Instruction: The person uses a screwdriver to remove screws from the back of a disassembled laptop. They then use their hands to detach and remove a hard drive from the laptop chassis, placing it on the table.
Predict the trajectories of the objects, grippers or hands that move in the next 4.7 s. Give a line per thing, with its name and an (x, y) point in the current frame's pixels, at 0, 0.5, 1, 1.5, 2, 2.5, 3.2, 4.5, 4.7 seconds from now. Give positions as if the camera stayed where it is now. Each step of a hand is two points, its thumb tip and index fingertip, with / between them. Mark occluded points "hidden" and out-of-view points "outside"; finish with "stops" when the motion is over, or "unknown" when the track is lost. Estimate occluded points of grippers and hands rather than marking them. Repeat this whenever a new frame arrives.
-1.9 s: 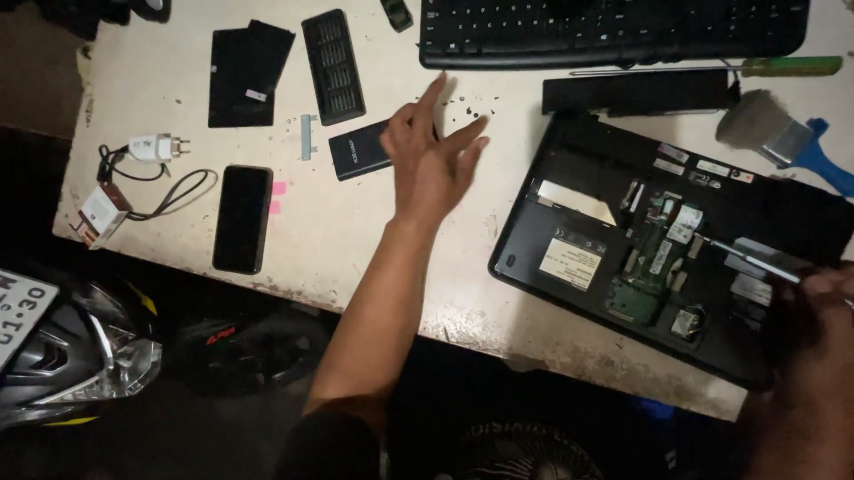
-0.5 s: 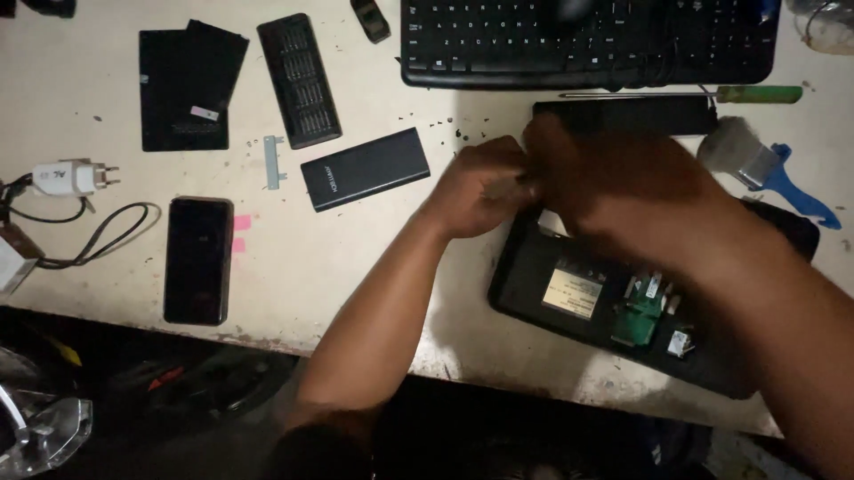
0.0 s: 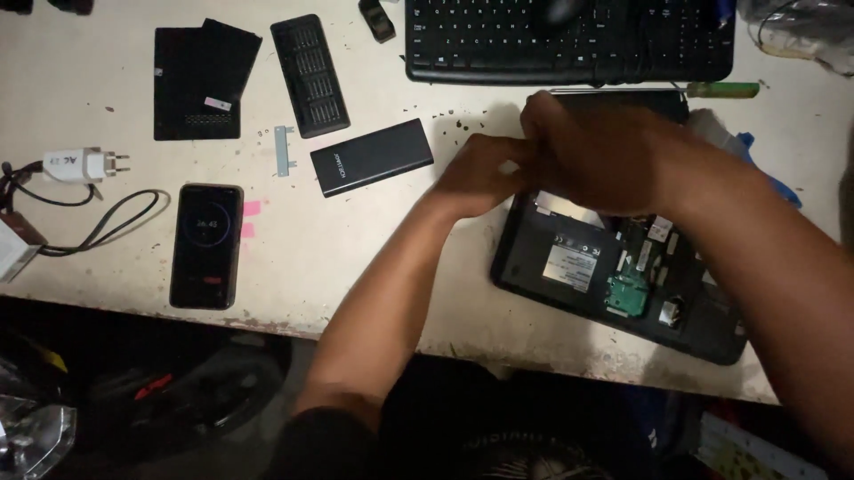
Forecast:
left hand: (538, 172)/(541, 175) (536, 174)/(544, 166) (542, 169)/(549, 159) (516, 148)/(532, 143) (524, 170)/(526, 173) (537, 168)/(549, 168) (542, 171)/(549, 161) (540, 171)/(544, 163) (542, 175)/(540, 161)
right hand: (530, 172)/(549, 150) (525, 164)/(530, 137) (515, 163)/(549, 152) (536, 176)/(538, 159) (540, 181)/(528, 141) (552, 172)/(533, 141) (526, 168)/(525, 137) (539, 178)/(533, 135) (542, 178)/(527, 137)

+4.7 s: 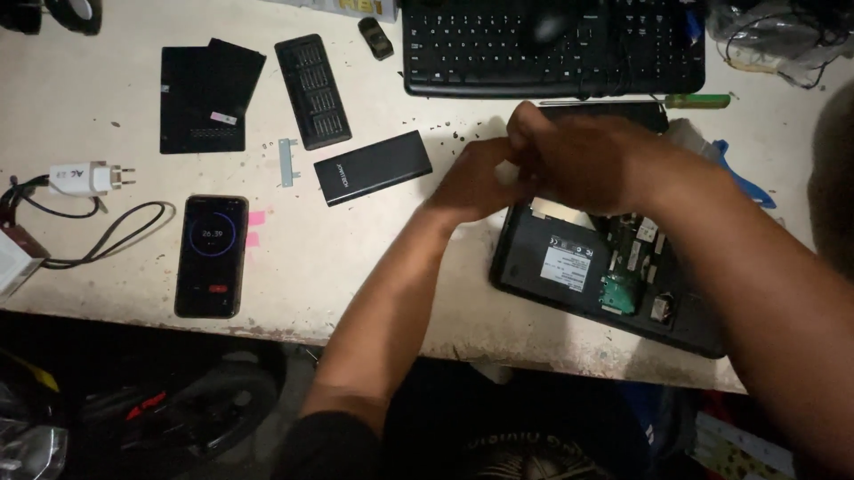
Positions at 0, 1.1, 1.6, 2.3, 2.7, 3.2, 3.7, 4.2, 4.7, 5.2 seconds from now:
silver precision screwdriver: (523, 151) (534, 144) (576, 146) (602, 180) (648, 169) (718, 225) (717, 231) (697, 270) (637, 302) (634, 300)
tiny black screw: hidden hidden hidden (541, 178) (462, 108) hidden hidden hidden hidden hidden
left hand: (537, 180)/(534, 167) (495, 164)/(530, 160) (501, 169)/(533, 162) (530, 182)/(535, 174) (466, 115)/(468, 111) (411, 114)/(421, 119) (429, 95)/(446, 83) (514, 224)/(509, 201) (508, 244)/(503, 223) (509, 245)/(506, 222)
right hand: (540, 180)/(524, 143) (532, 169)/(551, 155) (585, 174)/(586, 141) (615, 184)/(641, 164) (683, 186)/(708, 187) (747, 250)/(778, 258) (729, 246)/(748, 240) (702, 279)/(683, 248) (652, 326)/(631, 285) (651, 325)/(626, 283)

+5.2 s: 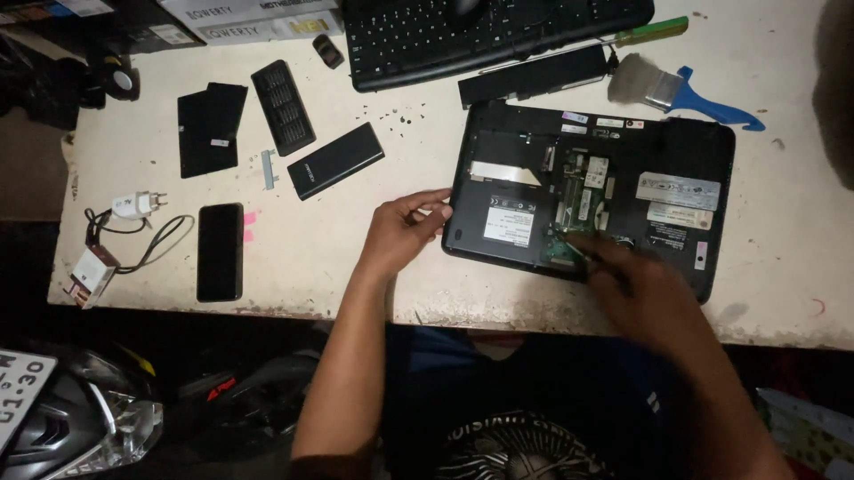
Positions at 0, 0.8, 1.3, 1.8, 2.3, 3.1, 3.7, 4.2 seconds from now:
silver precision screwdriver: (579, 251) (574, 256) (568, 254) (556, 261) (559, 258) (571, 258) (623, 239) (769, 245)
silver metal laptop drive: (502, 175) (502, 175) (502, 175) (502, 175) (495, 181) (349, 239) (333, 234) (333, 234)
left hand: (447, 211)/(449, 192) (448, 212)/(451, 191) (446, 215)/(447, 193) (446, 215)/(446, 194) (461, 215)/(451, 186) (322, 250)/(299, 210) (362, 246)/(347, 222) (497, 279)/(475, 216)
right hand: (595, 273)/(574, 235) (592, 262)/(570, 238) (583, 266)/(558, 242) (570, 271)/(556, 243) (578, 272)/(553, 241) (588, 277)/(561, 248) (633, 262)/(626, 225) (769, 241)/(761, 237)

